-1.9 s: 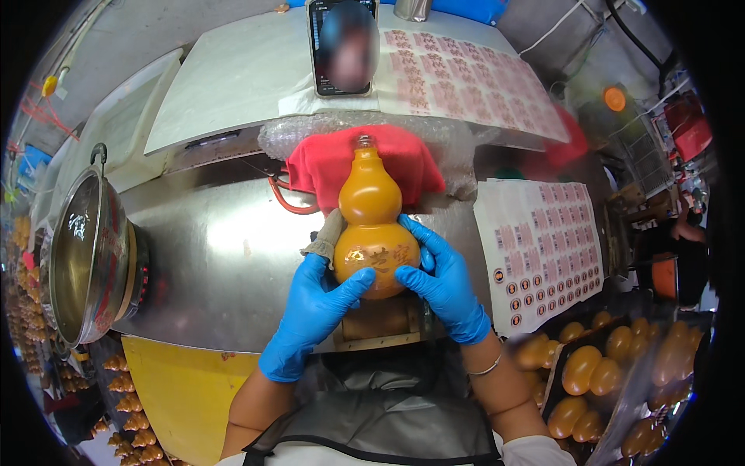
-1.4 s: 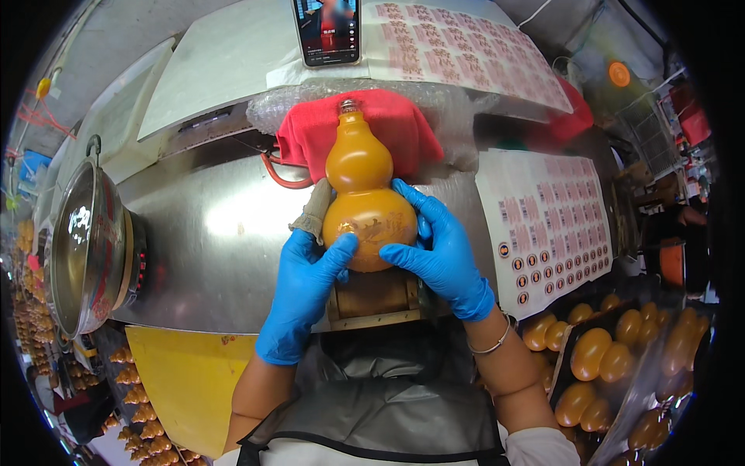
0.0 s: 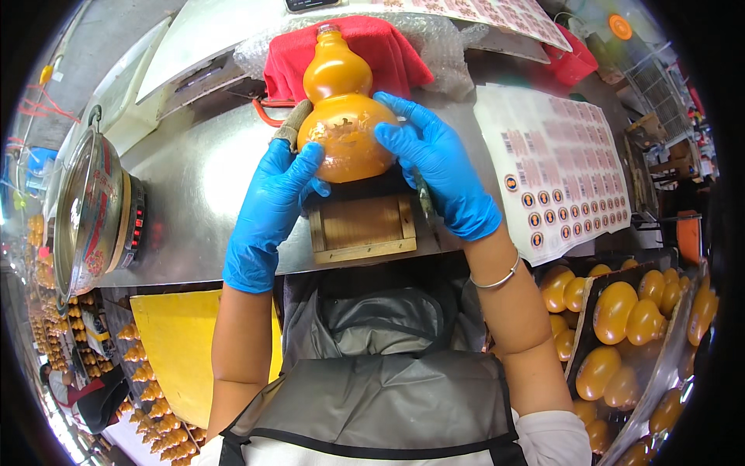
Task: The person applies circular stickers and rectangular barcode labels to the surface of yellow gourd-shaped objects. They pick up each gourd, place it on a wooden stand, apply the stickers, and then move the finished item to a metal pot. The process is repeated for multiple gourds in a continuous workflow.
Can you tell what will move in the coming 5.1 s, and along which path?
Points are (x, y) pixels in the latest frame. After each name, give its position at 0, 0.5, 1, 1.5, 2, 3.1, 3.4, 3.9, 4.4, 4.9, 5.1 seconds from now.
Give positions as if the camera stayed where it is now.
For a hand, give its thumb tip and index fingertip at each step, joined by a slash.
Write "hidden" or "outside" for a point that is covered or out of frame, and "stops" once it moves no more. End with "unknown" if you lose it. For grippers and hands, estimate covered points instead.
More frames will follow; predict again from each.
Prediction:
dark green scraper card: (425, 200) (377, 167) (346, 207) (417, 173) (387, 204) (405, 211) (414, 210) (413, 205) (406, 214) (437, 155) (389, 142)
left hand: (315, 145)/(306, 111) (320, 146)/(307, 119) (299, 135)/(307, 115) (347, 189)/(308, 111) (329, 165)/(298, 115) (315, 132)/(302, 113) (309, 129)/(302, 119) (308, 132)/(298, 110) (313, 130)/(299, 105) (359, 194)/(331, 127) (369, 200)/(334, 130)
right hand: (386, 119)/(380, 110) (397, 151)/(409, 143) (366, 238)/(335, 234) (441, 193)/(431, 195) (410, 223)/(398, 208) (380, 135)/(381, 99) (388, 131)/(382, 99) (372, 123)/(370, 112) (369, 125)/(371, 109) (449, 101)/(417, 117) (400, 125)/(401, 116)

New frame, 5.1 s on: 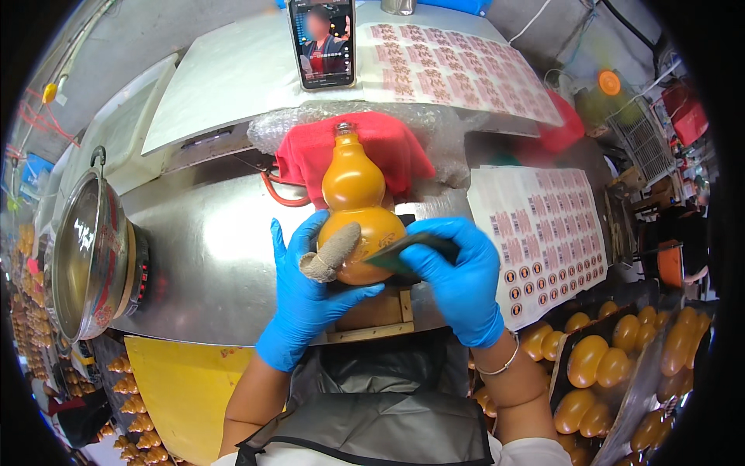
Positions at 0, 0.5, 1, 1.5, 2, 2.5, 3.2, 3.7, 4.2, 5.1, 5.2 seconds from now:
yellow gourd-shaped bottle: (359, 214) (357, 214) (365, 215) (367, 218) (360, 216) (357, 214) (355, 213) (354, 210) (348, 217) (340, 223) (338, 222)
dark green scraper card: (402, 256) (415, 243) (387, 236) (356, 186) (382, 281) (412, 277) (424, 232) (439, 278) (506, 364) (497, 365) (499, 363)
left hand: (375, 288)/(347, 225) (370, 286)/(343, 230) (378, 286)/(331, 220) (372, 284)/(330, 217) (350, 283)/(337, 230) (354, 282)/(324, 213) (364, 276)/(332, 217) (360, 276)/(313, 209) (359, 282)/(317, 227) (326, 279)/(297, 225) (323, 272)/(295, 220)
right hand: (413, 243)/(413, 231) (420, 236)/(431, 223) (387, 231)/(386, 208) (355, 197)/(354, 182) (378, 317)/(358, 316) (417, 308)/(400, 307) (437, 222)/(447, 199) (460, 256)/(444, 245) (543, 330)/(515, 348) (509, 335)/(506, 331) (514, 337)/(512, 332)

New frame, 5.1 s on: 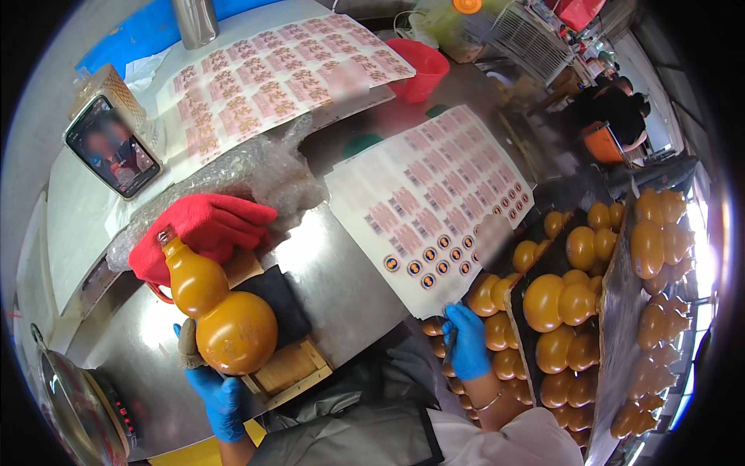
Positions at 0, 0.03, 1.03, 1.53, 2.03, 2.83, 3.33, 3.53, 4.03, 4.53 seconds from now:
dark green scraper card: (451, 344) (452, 342) (255, 263) (272, 323) (269, 318) (276, 265) (185, 268) (182, 231) (223, 296) (218, 272)
left hand: (231, 367)/(189, 324) (224, 364)/(186, 322) (211, 303)/(163, 254) (203, 296)/(168, 254) (200, 290)/(164, 250) (207, 296)/(164, 247) (213, 295)/(163, 238) (199, 288)/(162, 235) (201, 265)/(176, 224) (204, 275)/(172, 233)
right hand: (449, 312)/(444, 307) (455, 312)/(451, 306) (191, 271)/(199, 241) (214, 293)/(230, 278) (212, 282)/(230, 276) (230, 216)/(238, 235) (179, 255)/(174, 238) (180, 228)/(182, 211) (254, 311)/(235, 315) (203, 247)/(211, 234)

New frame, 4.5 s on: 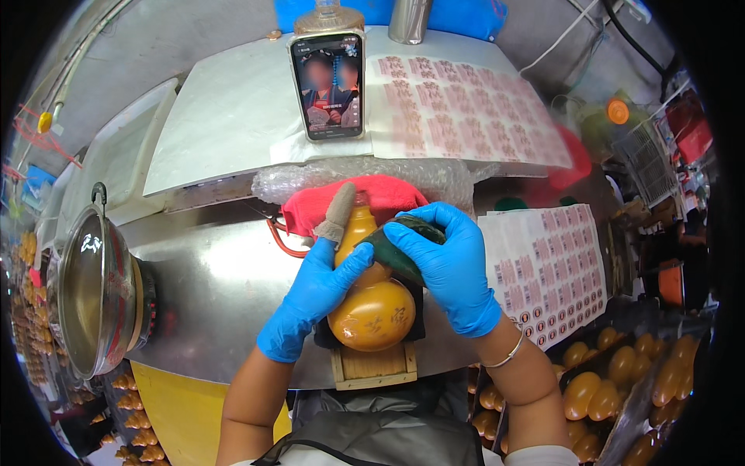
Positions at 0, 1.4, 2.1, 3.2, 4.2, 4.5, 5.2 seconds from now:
dark green scraper card: (396, 253) (430, 266) (524, 296) (523, 335) (544, 251) (548, 246) (545, 234)
round blue and orange sticker: hidden (360, 255) (349, 257) (376, 248) hidden hidden hidden
left hand: (368, 247)/(345, 194) (361, 304)/(366, 259) (370, 353)/(314, 263) (363, 337)/(294, 286) (348, 348)/(275, 306) (335, 346)/(259, 309) (331, 346)/(250, 302)
right hand: (397, 226)/(402, 218) (439, 251)/(441, 236) (533, 251)/(519, 267) (528, 291)/(529, 283) (525, 222)/(519, 201) (531, 219)/(529, 202) (530, 205)/(529, 199)

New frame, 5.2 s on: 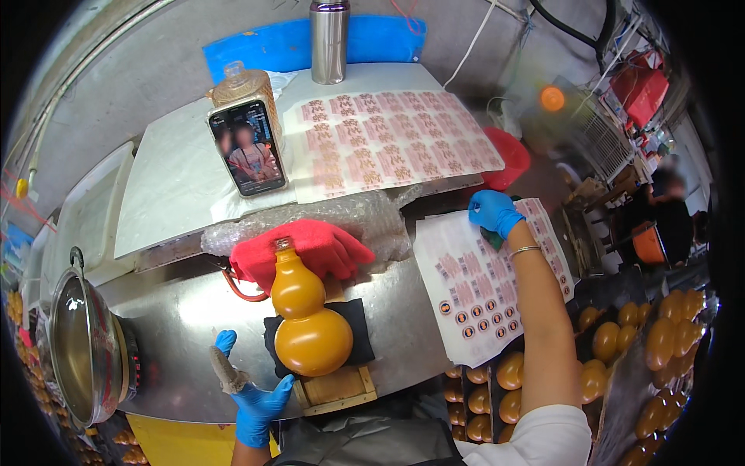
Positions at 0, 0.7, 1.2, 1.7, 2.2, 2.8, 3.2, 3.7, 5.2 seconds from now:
dark green scraper card: (492, 238) (470, 239) (456, 236) (415, 374) (389, 356) (359, 398) (361, 393) (365, 389) (340, 373)
rectangular barcode label: hidden hidden (431, 205) (347, 365) (322, 355) (315, 354) (317, 348) (319, 348) (323, 354)
left hand: (291, 377)/(212, 345) (310, 390)/(232, 343) (320, 361)/(278, 322) (320, 366)/(269, 324) (330, 364)/(266, 302) (306, 342)/(260, 295) (310, 352)/(262, 296) stops
right hand: (471, 213)/(471, 207) (442, 229)/(448, 205) (439, 210)/(443, 203) (362, 354)/(357, 349) (336, 321)/(341, 302) (327, 356)/(336, 298) (327, 345)/(332, 297) (330, 346)/(333, 297) (354, 390)/(334, 397)

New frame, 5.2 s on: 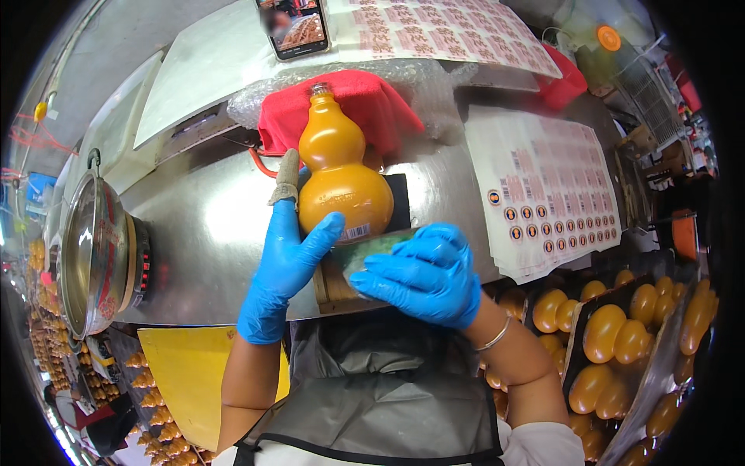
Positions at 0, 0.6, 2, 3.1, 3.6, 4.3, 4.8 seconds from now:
dark green scraper card: (372, 253) (395, 273) (390, 274) (395, 219) (352, 241) (404, 216) (418, 166)
left hand: (338, 212)/(294, 152) (331, 199)/(289, 148) (324, 188)/(294, 143) (318, 180)/(287, 153) (285, 214)/(286, 175) (359, 274)/(323, 222) (342, 244)/(318, 176)
right hand: (386, 281)/(361, 283) (373, 202)/(389, 170) (362, 197)/(371, 164) (400, 208)/(405, 187) (362, 267)/(338, 262) (411, 196)/(425, 191) (434, 135)/(425, 135)

